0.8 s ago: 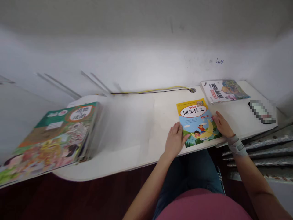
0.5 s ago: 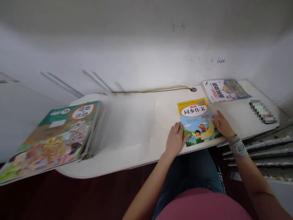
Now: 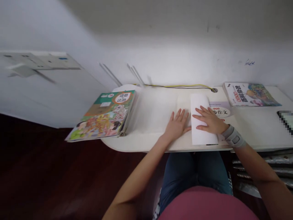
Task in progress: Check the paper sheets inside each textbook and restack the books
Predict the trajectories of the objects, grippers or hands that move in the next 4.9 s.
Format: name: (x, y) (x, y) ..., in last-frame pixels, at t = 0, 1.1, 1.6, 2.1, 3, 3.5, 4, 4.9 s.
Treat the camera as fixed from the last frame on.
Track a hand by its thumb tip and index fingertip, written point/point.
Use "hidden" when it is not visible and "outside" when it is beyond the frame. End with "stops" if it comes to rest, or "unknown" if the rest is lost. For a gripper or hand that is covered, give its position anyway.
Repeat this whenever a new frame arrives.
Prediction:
yellow and blue composition workbook: (215, 120) (207, 123) (208, 124) (208, 125) (204, 125) (204, 125) (202, 125) (211, 124)
left hand: (190, 127)/(188, 114) (189, 132)/(186, 121) (189, 131)/(182, 118) (189, 130)/(182, 118) (170, 127)/(168, 118) (166, 126)/(160, 117) (172, 130)/(168, 122) (215, 131)/(212, 118)
right hand: (196, 126)/(193, 116) (188, 108)/(188, 100) (190, 108)/(193, 102) (188, 109)/(191, 103) (191, 128)/(196, 113) (189, 128)/(194, 114) (185, 133)/(191, 117) (236, 126)/(233, 124)

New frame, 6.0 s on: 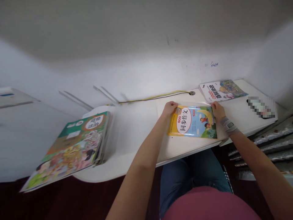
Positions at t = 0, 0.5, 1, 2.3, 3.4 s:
yellow and blue composition workbook: (193, 121) (189, 123) (186, 123) (185, 121) (186, 124)
left hand: (177, 105)/(177, 108) (165, 112)/(164, 110) (191, 116)/(183, 111) (166, 112)/(165, 109) (171, 110)/(169, 113)
right hand: (212, 105)/(210, 107) (200, 105)/(198, 104) (195, 103)/(195, 100) (193, 109)/(192, 104) (193, 114)/(194, 108)

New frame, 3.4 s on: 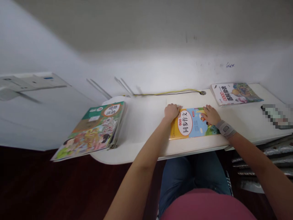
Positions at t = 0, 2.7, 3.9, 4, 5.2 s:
yellow and blue composition workbook: (194, 123) (233, 92) (207, 97) stops
clear plastic book cover sheet: hidden (140, 121) (161, 112) (168, 125) (161, 130)
left hand: (181, 107)/(178, 110) (161, 127)/(155, 120) (145, 128)/(147, 122) (151, 133)/(151, 129) (109, 138)/(107, 135)
right hand: (202, 114)/(203, 108) (228, 105)/(234, 98) (219, 122)/(218, 113) (221, 128)/(216, 121) (192, 145)/(191, 135)

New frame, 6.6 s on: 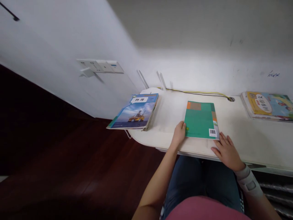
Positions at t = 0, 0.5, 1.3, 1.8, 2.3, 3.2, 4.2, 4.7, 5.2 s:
green illustrated textbook: (201, 120) (197, 120) (194, 122) (190, 122) (190, 123) (197, 122) (202, 124) stops
left hand: (185, 123)/(188, 126) (179, 127)/(181, 126) (184, 129)/(186, 120) (196, 132)/(195, 123) (186, 110)/(178, 104) (189, 105)/(195, 102) (228, 137)/(224, 127) (231, 136)/(226, 126) (231, 138)/(227, 130)
right hand: (213, 148)/(214, 141) (212, 147)/(212, 140) (212, 145)/(206, 138) (212, 145)/(206, 137) (212, 145)/(205, 138) (218, 140)/(214, 133) (228, 150)/(230, 138) (227, 151)/(232, 136) (227, 150)/(232, 136)

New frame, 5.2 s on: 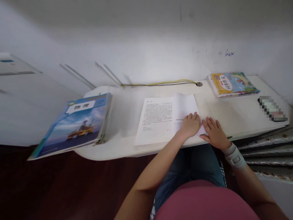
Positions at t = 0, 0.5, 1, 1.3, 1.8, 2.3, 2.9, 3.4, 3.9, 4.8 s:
left hand: (202, 123)/(199, 116) (192, 110)/(192, 105) (192, 101)/(192, 96) (191, 101)/(189, 100) (189, 101)/(190, 100) (184, 100)/(190, 103) (186, 102)/(192, 102) (184, 103)/(191, 103) (186, 104)/(193, 102) (183, 96)/(185, 88)

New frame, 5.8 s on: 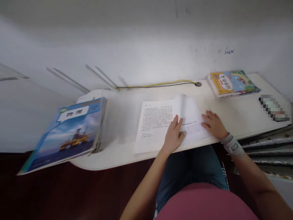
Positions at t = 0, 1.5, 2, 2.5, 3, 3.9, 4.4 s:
green illustrated textbook: (173, 124) (174, 123) (175, 121) (175, 122) (177, 122) (178, 121) (181, 122)
left hand: (182, 132)/(183, 118) (193, 126)/(184, 115) (155, 127)/(145, 120) (146, 130)/(139, 121) (150, 130)/(144, 122) (151, 130)/(146, 123) (144, 130)/(143, 124)
right hand: (202, 124)/(202, 116) (204, 127)/(204, 117) (193, 135)/(192, 124) (187, 140)/(192, 124) (188, 139)/(194, 122) (183, 135)/(187, 119) (183, 135)/(183, 121)

